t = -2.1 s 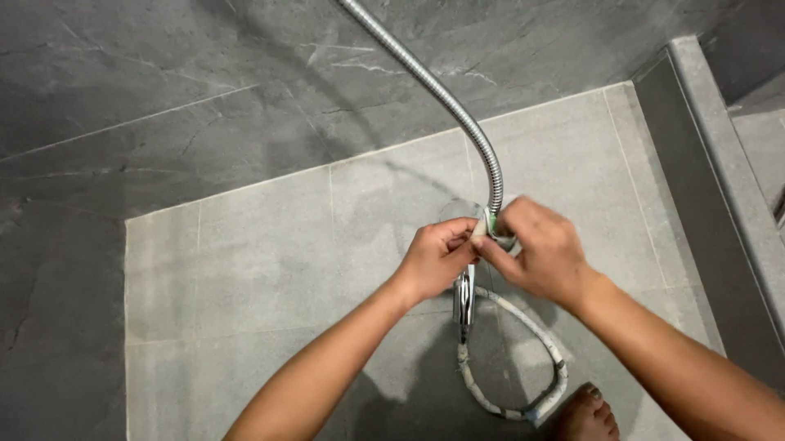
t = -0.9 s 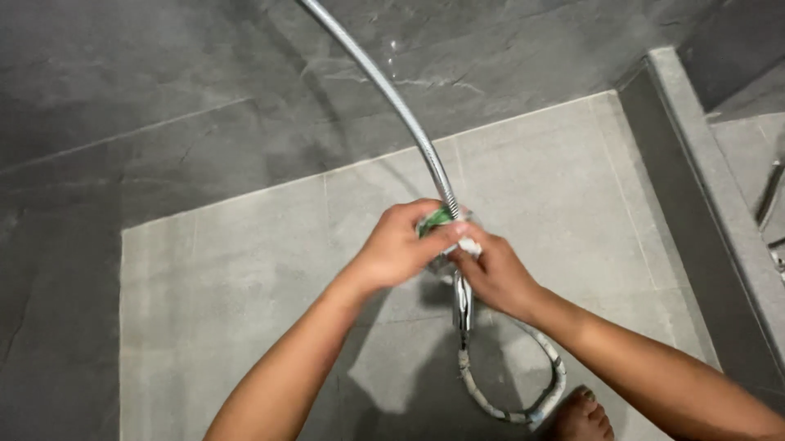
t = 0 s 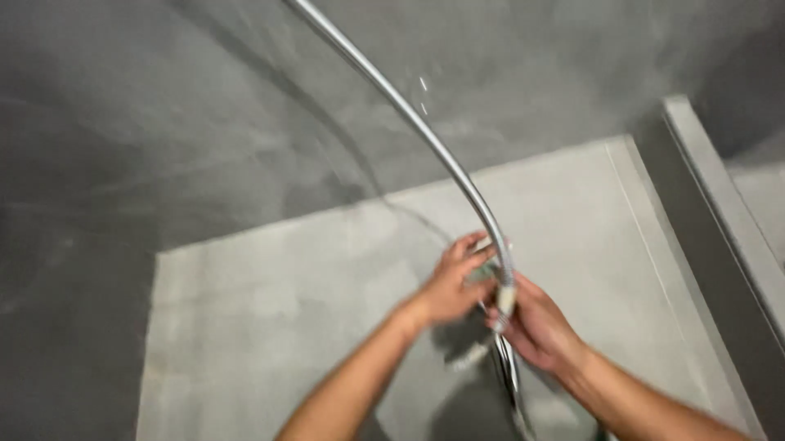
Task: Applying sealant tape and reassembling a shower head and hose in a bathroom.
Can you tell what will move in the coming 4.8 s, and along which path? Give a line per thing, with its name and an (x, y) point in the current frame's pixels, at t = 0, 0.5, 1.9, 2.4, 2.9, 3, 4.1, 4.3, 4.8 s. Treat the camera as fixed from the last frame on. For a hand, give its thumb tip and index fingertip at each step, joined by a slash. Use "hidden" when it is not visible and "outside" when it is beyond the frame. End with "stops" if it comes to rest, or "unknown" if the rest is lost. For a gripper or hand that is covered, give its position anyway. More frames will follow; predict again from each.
chrome shower hose with shower head: (505, 294) (483, 265) (557, 252) (564, 244) (570, 257) (570, 260) (549, 253) (549, 253) (544, 250)
left hand: (496, 278)/(506, 249) (498, 273)/(491, 248) (554, 272)/(558, 260) (557, 268)/(571, 254) (567, 278)/(564, 268) (570, 279)/(563, 267) (560, 283)/(554, 252) (556, 283)/(550, 256) (544, 278)/(537, 261)
right hand: (508, 276)/(491, 279) outside (585, 230)/(569, 232) (582, 263)/(578, 247) (585, 262)/(578, 257) (591, 262)/(581, 262) (567, 260)/(556, 254) (564, 259)/(560, 259) (561, 255)/(551, 250)

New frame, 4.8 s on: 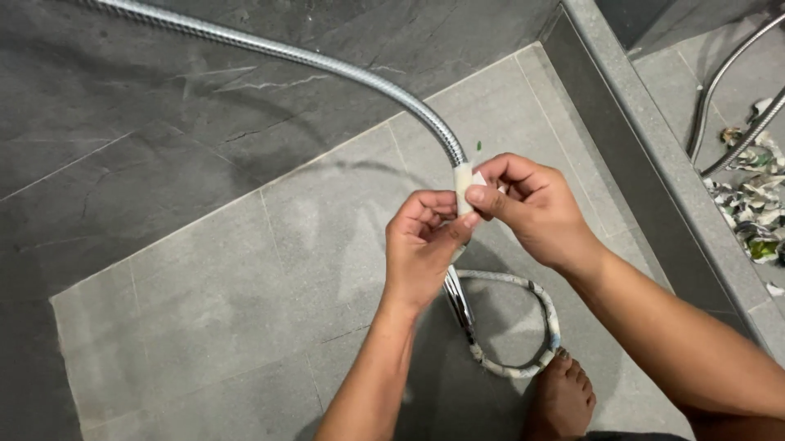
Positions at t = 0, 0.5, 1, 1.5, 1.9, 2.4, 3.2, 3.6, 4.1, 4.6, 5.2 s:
chrome shower hose with shower head: (464, 186) (462, 190) (473, 200) (483, 208) (458, 204) (462, 216) (429, 208) (426, 216) (443, 221) (442, 239) (426, 253)
white paper and tape strip: (477, 172) (474, 164) (484, 202) (496, 186) (472, 208) (444, 233) (439, 276) (428, 246) (456, 234) (446, 257) (431, 245)
left hand: (471, 216)/(461, 200) (466, 219)/(465, 203) (475, 219)/(484, 203) (481, 231)/(499, 219) (466, 231)/(474, 213) (456, 213)/(456, 189) (445, 207)/(425, 214) (418, 179)/(414, 177) (443, 217)/(425, 232) (437, 256)/(445, 256) (413, 244)/(421, 207)
right hand: (481, 187)/(471, 185) (485, 182)/(473, 162) (479, 195)/(494, 193) (493, 189)/(501, 184) (464, 229)/(471, 224) (475, 221)/(477, 211) (437, 280)/(436, 273) (438, 247)/(424, 237) (450, 236)/(446, 226) (477, 226)/(463, 250) (442, 244)/(419, 256)

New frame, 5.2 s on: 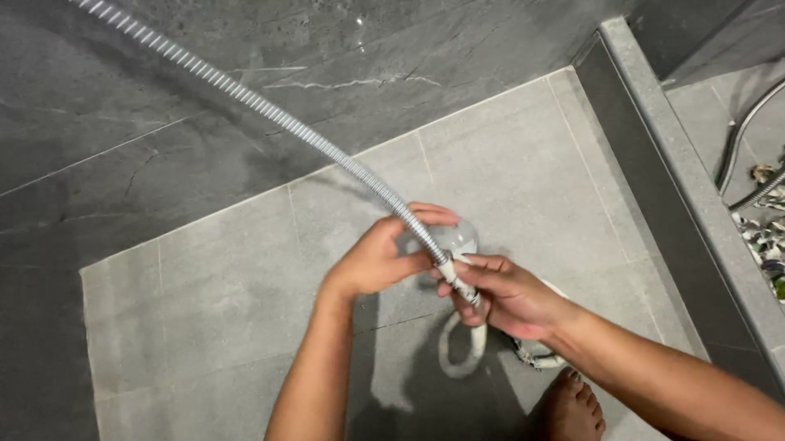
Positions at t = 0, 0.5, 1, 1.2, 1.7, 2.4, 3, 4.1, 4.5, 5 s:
chrome shower hose with shower head: (449, 269) (457, 237) (437, 233) (367, 207) (405, 207) (462, 205) (456, 231) (373, 193) (427, 198) (438, 212)
white paper and tape strip: (455, 262) (477, 226) (482, 263) (497, 283) hidden hidden hidden hidden hidden hidden
left hand: (437, 260)/(449, 224) (431, 224)/(441, 215) (394, 191)/(404, 189) (318, 169)/(331, 163) (355, 169)/(370, 164) (470, 232)/(462, 209) (449, 225)/(444, 222) (369, 190)/(373, 181) (423, 201)/(426, 194) (426, 203)/(428, 210)
right hand: (466, 262)/(442, 272) (475, 235)/(473, 234) (469, 286)/(460, 283) (530, 266)/(502, 284) (557, 351)/(555, 362) (482, 206)/(460, 217) (474, 228)/(447, 248) (514, 390)/(518, 377) (491, 223)/(496, 188) (446, 224)/(456, 212)

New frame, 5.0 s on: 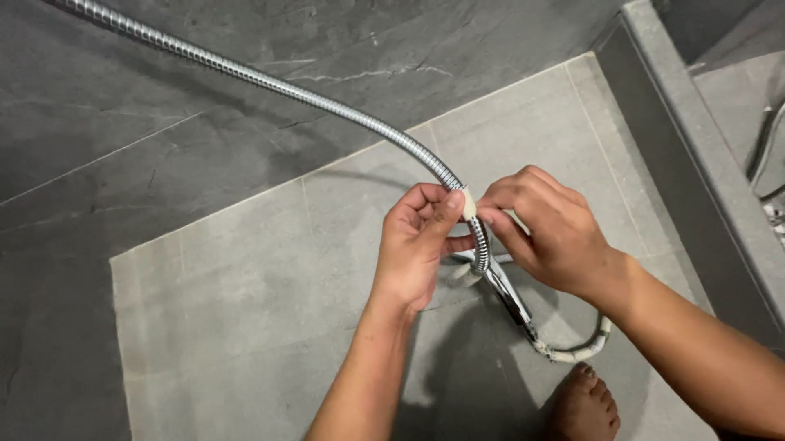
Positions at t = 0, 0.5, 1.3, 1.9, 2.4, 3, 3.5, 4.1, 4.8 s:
chrome shower hose with shower head: (469, 205) (475, 217) (485, 221) (473, 222) (475, 226) (469, 222) (497, 216) (494, 219) (515, 215)
small green wrapping scrap: hidden hidden hidden hidden (488, 231) (461, 251) (479, 214) (453, 227) (495, 223)
left hand: (456, 195)/(457, 202) (468, 206)/(468, 213) (465, 213)/(463, 204) (463, 203)/(469, 186) (462, 197)/(458, 191) (473, 211)/(477, 215) (490, 226)/(488, 234) (482, 206)/(478, 215) (488, 221)/(495, 231)
right hand: (478, 217)/(490, 204) (481, 223)/(501, 220) (474, 248)/(472, 229) (508, 227)/(479, 243) (498, 239)/(492, 234) (470, 275)/(471, 266) (502, 244)/(500, 237) (506, 247)/(500, 246) (516, 242)/(507, 244)

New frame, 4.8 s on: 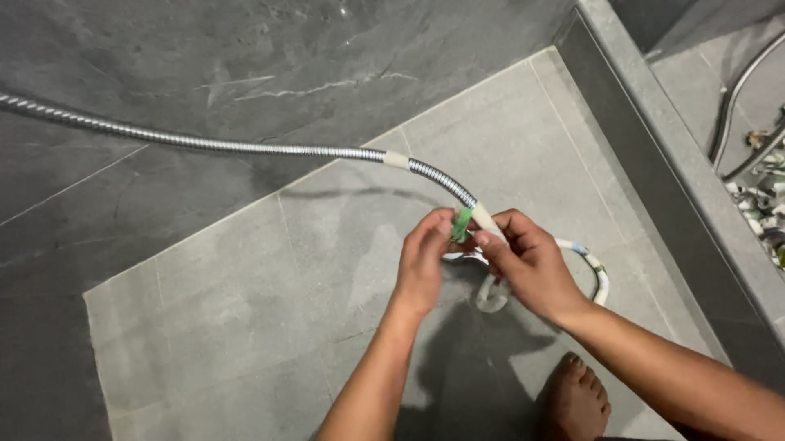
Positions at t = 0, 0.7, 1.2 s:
chrome shower hose with shower head: (480, 214) (473, 234) (475, 247)
left hand: (454, 223)/(462, 232) (449, 229)/(459, 237) (472, 257)/(474, 219)
right hand: (483, 241)/(476, 243) (501, 236)/(481, 262) (480, 227)/(472, 239)

